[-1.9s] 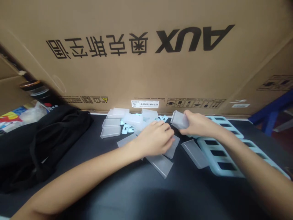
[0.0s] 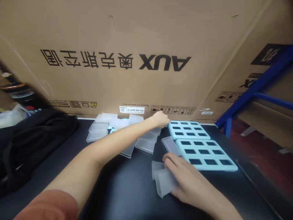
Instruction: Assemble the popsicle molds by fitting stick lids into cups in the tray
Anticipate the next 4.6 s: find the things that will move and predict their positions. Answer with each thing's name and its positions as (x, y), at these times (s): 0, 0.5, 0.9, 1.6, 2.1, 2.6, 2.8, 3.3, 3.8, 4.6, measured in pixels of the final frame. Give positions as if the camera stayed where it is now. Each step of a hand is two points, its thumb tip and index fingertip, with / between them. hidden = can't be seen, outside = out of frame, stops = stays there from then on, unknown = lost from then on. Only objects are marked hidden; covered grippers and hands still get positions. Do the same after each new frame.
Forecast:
translucent popsicle cup: (166, 182) (167, 177) (158, 142) (145, 165) (139, 166) (138, 167) (137, 165) (130, 159) (128, 170) (134, 165)
light blue slotted lid: hidden (147, 176) (148, 171) (136, 171) (134, 169) (137, 175) (138, 172) (141, 166) (141, 171) (136, 159)
translucent popsicle cup: (157, 169) (158, 148) stops
left hand: (163, 124)/(165, 123) (144, 177)/(141, 173) (141, 177)/(143, 173) (136, 178)/(136, 164) (137, 177)/(135, 164) (138, 177)/(135, 166) (135, 175)/(134, 167) (134, 170)/(127, 146) (135, 178)/(127, 164) (135, 170)/(132, 158)
right hand: (174, 180)/(166, 171) (172, 178)/(165, 168) (163, 150)/(158, 141) (154, 168)/(142, 156) (146, 168)/(136, 159) (144, 164)/(135, 156) (142, 136)/(139, 134) (146, 129)/(139, 125) (144, 128)/(140, 129) (138, 158)/(137, 158)

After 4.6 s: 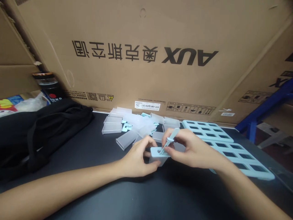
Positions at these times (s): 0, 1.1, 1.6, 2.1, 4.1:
translucent popsicle cup: (158, 158) (196, 118) (193, 118) stops
light blue slotted lid: (160, 152) (202, 114) (197, 114) (195, 114) (196, 116)
light blue popsicle stick: (170, 139) (206, 111) hidden hidden (198, 112)
left hand: (159, 164)/(155, 150) (160, 170)/(162, 162) (160, 170)/(164, 166) (157, 162)/(156, 157) (168, 194)/(172, 180)
right hand: (167, 149)/(166, 149) (201, 113)/(200, 112) (204, 112)/(194, 114) (201, 112)/(194, 112) unknown

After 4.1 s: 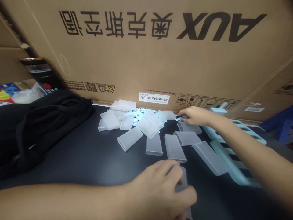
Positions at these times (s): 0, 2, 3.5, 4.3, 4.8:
translucent popsicle cup: (184, 189) hidden (178, 183) (197, 154) (232, 117)
light blue slotted lid: hidden (174, 180) (191, 185) (236, 162) (250, 110)

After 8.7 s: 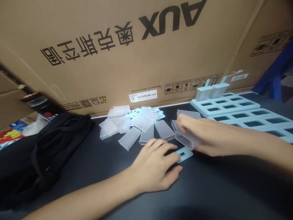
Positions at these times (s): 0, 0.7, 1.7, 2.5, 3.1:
translucent popsicle cup: (188, 138) (181, 145) (165, 151) (161, 159) (162, 156)
light blue slotted lid: (184, 154) (172, 154) (156, 149) (176, 149) (177, 146)
left hand: (182, 168)/(180, 161) (173, 159)/(165, 148) (162, 155)/(147, 146) (176, 162)/(172, 148) (175, 160)/(173, 146)
right hand: (193, 141)/(189, 136) (188, 148)/(176, 139) (194, 145)/(175, 132) (164, 118)/(163, 115) (160, 112)/(157, 114)

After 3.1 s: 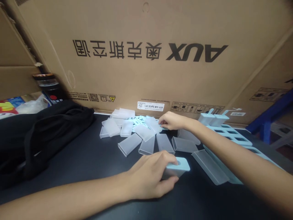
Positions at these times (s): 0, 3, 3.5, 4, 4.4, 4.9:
translucent popsicle cup: (172, 172) (232, 117) (229, 120) stops
light blue slotted lid: (178, 164) (235, 113) (234, 117) stops
light blue popsicle stick: (162, 125) (240, 109) hidden hidden hidden hidden
left hand: (173, 178)/(175, 163) (180, 177)/(178, 177) (178, 181)/(175, 181) (173, 183)/(176, 183) (172, 187)/(174, 184) (172, 186)/(174, 183)
right hand: (163, 126)/(160, 126) (237, 116)/(234, 113) (229, 130)/(229, 117) (233, 130)/(231, 118) (233, 133)/(229, 117) (232, 134)/(228, 117)

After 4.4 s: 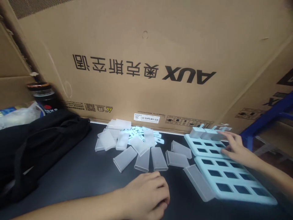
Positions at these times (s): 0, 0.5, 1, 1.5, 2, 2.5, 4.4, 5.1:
translucent popsicle cup: (159, 158) (159, 158) (159, 158) (158, 171) (165, 197) (160, 181) (157, 188) (160, 195)
light blue slotted lid: hidden hidden (159, 140) (159, 140) (172, 169) (173, 178) (166, 184) (166, 188)
translucent popsicle cup: (149, 137) (149, 137) (149, 137) (149, 137) (149, 137) (149, 137) (149, 137) (155, 137)
left hand: (164, 206)/(166, 203) (164, 205)/(166, 202) (164, 197)/(164, 182) (171, 205)/(172, 195) (173, 215)/(172, 190) (169, 196)/(166, 172) (167, 197)/(166, 191) (165, 203)/(160, 196)
right hand: (220, 148)/(217, 132) (219, 148)/(217, 132) (200, 134)/(198, 133) (162, 142)/(161, 141) (175, 169)/(172, 161) (171, 173)/(169, 169) (169, 183)/(172, 179) (153, 132)/(152, 126)

